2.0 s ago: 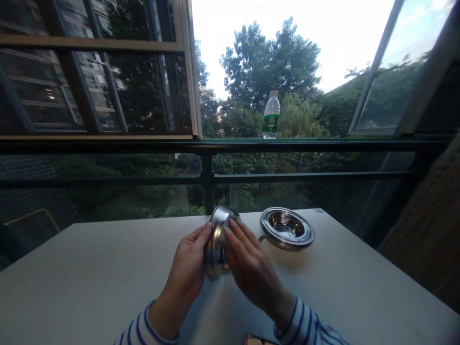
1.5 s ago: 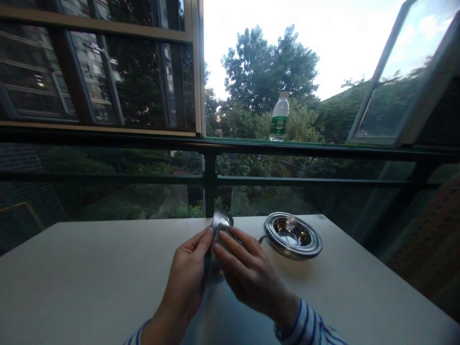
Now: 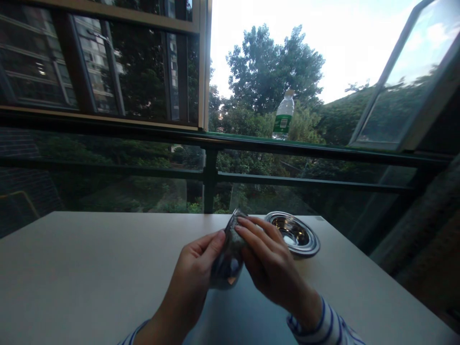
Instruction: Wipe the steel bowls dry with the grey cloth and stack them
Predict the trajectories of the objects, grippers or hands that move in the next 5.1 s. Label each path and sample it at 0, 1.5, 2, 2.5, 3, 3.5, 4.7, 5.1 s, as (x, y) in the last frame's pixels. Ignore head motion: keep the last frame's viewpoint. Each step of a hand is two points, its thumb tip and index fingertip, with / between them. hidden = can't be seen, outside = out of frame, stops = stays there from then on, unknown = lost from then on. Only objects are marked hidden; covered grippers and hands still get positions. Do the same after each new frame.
small steel bowl: (229, 252) (230, 247) (223, 232) (229, 239) (227, 242) (222, 236) (224, 239) (227, 242)
grey cloth: (238, 240) (241, 250) (227, 250) (235, 261) (233, 261) (226, 252) (229, 265) (232, 266)
left hand: (230, 234)/(238, 234) (225, 234)/(233, 234) (216, 229)/(220, 227) (224, 235)/(230, 229) (224, 236)/(230, 229) (219, 230)/(224, 227) (219, 230)/(224, 226) (223, 232)/(229, 230)
right hand: (244, 255)/(233, 232) (243, 254)/(234, 236) (229, 272)/(218, 244) (237, 255)/(231, 227) (234, 259)/(230, 230) (229, 269)/(222, 241) (229, 269)/(224, 237) (231, 264)/(227, 234)

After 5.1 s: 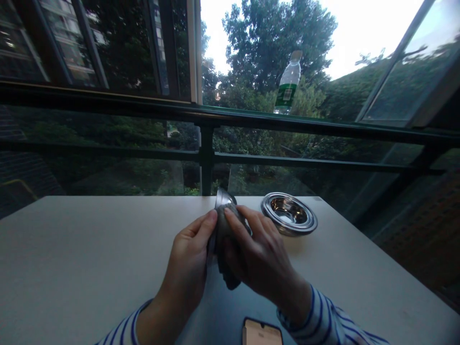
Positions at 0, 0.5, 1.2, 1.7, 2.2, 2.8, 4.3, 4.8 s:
small steel bowl: (224, 220) (227, 222) (227, 218) (229, 218) (230, 232) (228, 232) (209, 215) (215, 216)
grey cloth: (229, 243) (236, 241) (230, 238) (231, 240) (246, 236) (246, 236) (211, 234) (217, 233)
left hand: (218, 211)/(225, 209) (228, 219)/(233, 215) (222, 216)/(227, 211) (225, 216)/(228, 214) (227, 220)/(231, 230) (222, 216)/(228, 227) (195, 207)/(204, 204) (202, 209)/(210, 207)
right hand: (228, 242)/(224, 213) (238, 235)/(233, 209) (231, 240)/(227, 212) (231, 241)/(228, 213) (248, 219)/(241, 199) (246, 221)/(241, 198) (216, 257)/(201, 239) (218, 258)/(205, 237)

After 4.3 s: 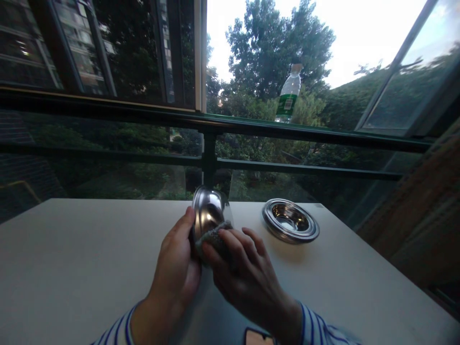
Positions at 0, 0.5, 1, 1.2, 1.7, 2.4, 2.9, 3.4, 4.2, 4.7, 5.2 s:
small steel bowl: (211, 220) (217, 222) (213, 221) (220, 222) (225, 224) (232, 228) (234, 236) (238, 241) (233, 228) (235, 229) (236, 242)
grey cloth: (213, 240) (219, 239) (216, 240) (223, 236) (228, 241) (240, 247) (245, 246) (255, 240) (240, 241) (240, 244) (252, 245)
left hand: (198, 212)/(207, 209) (205, 214)/(212, 212) (205, 214)/(212, 212) (211, 216)/(218, 215) (219, 223)/(224, 217) (226, 229)/(233, 224) (230, 230)/(237, 228) (236, 231)/(242, 229) (229, 224)/(232, 213) (231, 228)/(235, 219) (231, 230)/(240, 225)
right hand: (218, 263)/(203, 245) (220, 265)/(207, 243) (218, 265)/(206, 243) (221, 260)/(213, 237) (228, 252)/(223, 227) (240, 242)/(232, 218) (246, 238)/(238, 215) (257, 220)/(250, 201) (239, 241)/(233, 216) (240, 241)/(234, 218) (251, 228)/(245, 207)

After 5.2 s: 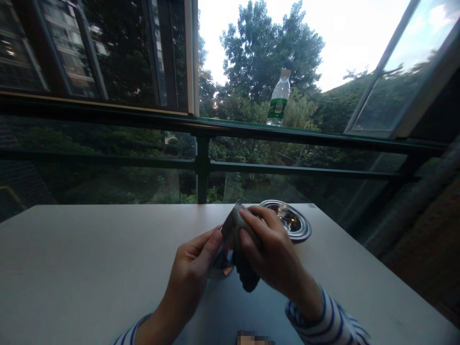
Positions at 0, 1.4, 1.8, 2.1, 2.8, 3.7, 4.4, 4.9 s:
small steel bowl: (228, 245) (231, 243) (222, 244) (225, 246) (216, 236) (221, 231) (228, 235) (228, 234)
grey cloth: (244, 248) (258, 241) (229, 241) (246, 248) (226, 251) (228, 251) (235, 251) (235, 246)
left hand: (223, 234)/(232, 228) (224, 231)/(234, 232) (217, 228)/(225, 225) (219, 228)/(226, 229) (214, 225)/(222, 224) (218, 230)/(223, 224) (230, 237)/(237, 230) (226, 236)/(233, 225)
right hand: (243, 231)/(237, 211) (257, 211)/(246, 204) (226, 257)/(216, 230) (245, 225)/(238, 207) (227, 248)/(222, 222) (225, 248)/(222, 223) (237, 236)/(232, 215) (236, 238)/(231, 216)

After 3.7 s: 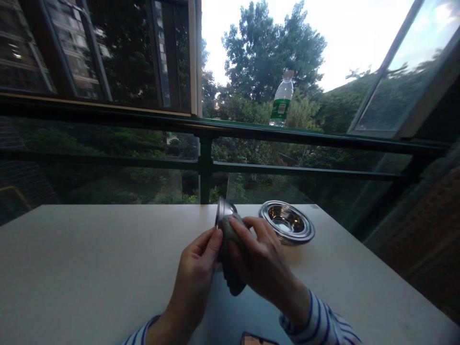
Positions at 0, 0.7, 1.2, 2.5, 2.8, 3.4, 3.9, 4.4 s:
small steel bowl: (224, 232) (232, 235) (232, 235) (243, 240) (226, 232) (204, 223) (211, 222) (220, 227)
grey cloth: (231, 251) (239, 251) (238, 246) (264, 241) (228, 235) (213, 246) (215, 248) (228, 245)
left hand: (222, 230)/(227, 225) (234, 238)/(241, 231) (230, 236)/(236, 226) (239, 247)/(247, 237) (220, 228)/(229, 221) (185, 214)/(198, 209) (190, 215)/(201, 209) (210, 221)/(216, 218)
right hand: (229, 248)/(225, 223) (240, 237)/(236, 216) (239, 238)/(234, 217) (261, 214)/(251, 203) (227, 254)/(220, 227) (215, 271)/(200, 252) (220, 266)/(207, 254) (226, 258)/(218, 238)

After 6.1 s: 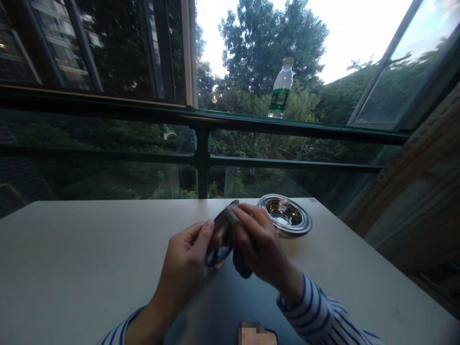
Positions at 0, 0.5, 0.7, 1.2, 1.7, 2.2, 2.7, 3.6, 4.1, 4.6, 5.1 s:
small steel bowl: (222, 238) (225, 236) (224, 238) (223, 241) (222, 233) (229, 236) (233, 239) (233, 238) (230, 232) (234, 236) (233, 240)
grey cloth: (239, 241) (250, 238) (250, 236) (241, 230) (232, 230) (242, 233) (247, 240) (246, 238) (232, 232) (246, 237) (246, 237)
left hand: (219, 225)/(218, 246) (218, 222)/(220, 237) (219, 220)/(225, 231) (220, 227)/(231, 222) (220, 220)/(230, 223) (224, 227)/(235, 225) (227, 233)/(234, 223) (230, 237)/(238, 226) (225, 228)/(230, 220) (231, 235)/(237, 226) (225, 236)/(235, 226)
right hand: (239, 227)/(230, 210) (249, 214)/(239, 202) (250, 213)/(240, 200) (242, 231)/(233, 216) (233, 243)/(225, 227) (247, 226)/(238, 211) (250, 224)/(242, 206) (250, 225)/(240, 208) (231, 254)/(222, 232) (250, 228)/(241, 211) (249, 228)/(239, 212)

